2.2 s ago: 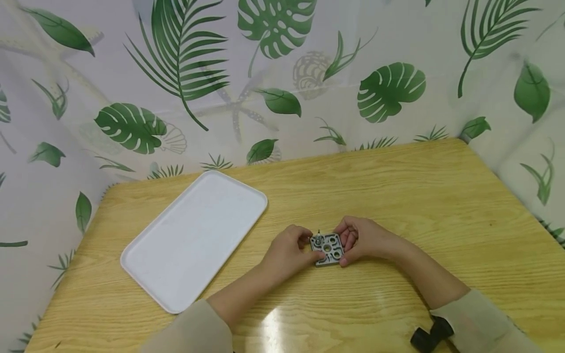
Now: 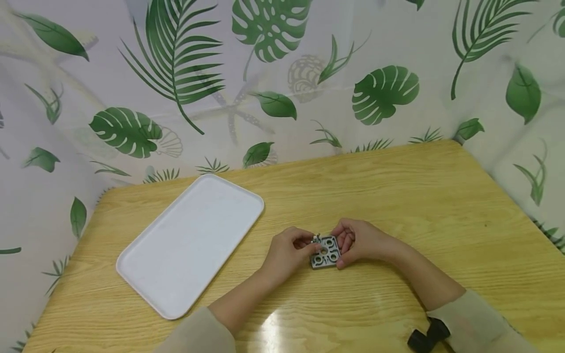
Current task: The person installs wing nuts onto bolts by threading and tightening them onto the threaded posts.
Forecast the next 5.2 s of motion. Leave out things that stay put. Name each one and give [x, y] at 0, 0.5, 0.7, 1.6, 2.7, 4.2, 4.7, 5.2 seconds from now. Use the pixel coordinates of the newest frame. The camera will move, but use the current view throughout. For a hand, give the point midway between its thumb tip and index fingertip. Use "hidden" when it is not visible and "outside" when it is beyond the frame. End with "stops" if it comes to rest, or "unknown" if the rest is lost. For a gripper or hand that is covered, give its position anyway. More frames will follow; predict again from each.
left hand: [324, 237] [320, 231] [323, 231] [313, 237] [322, 230] [320, 234] [324, 230] [313, 228]

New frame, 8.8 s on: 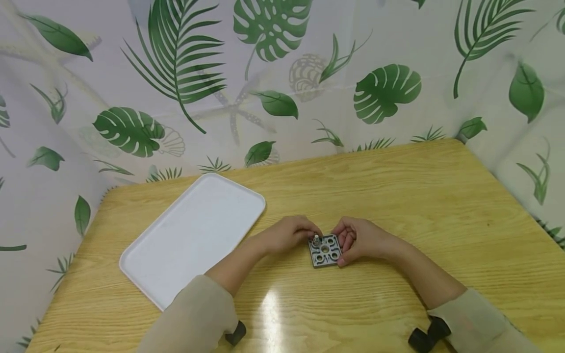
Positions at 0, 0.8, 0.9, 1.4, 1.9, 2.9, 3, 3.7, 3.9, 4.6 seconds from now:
left hand: [323, 230] [313, 221] [315, 227] [321, 235] [323, 230] [324, 229] [325, 228] [316, 232] [320, 236] [319, 231]

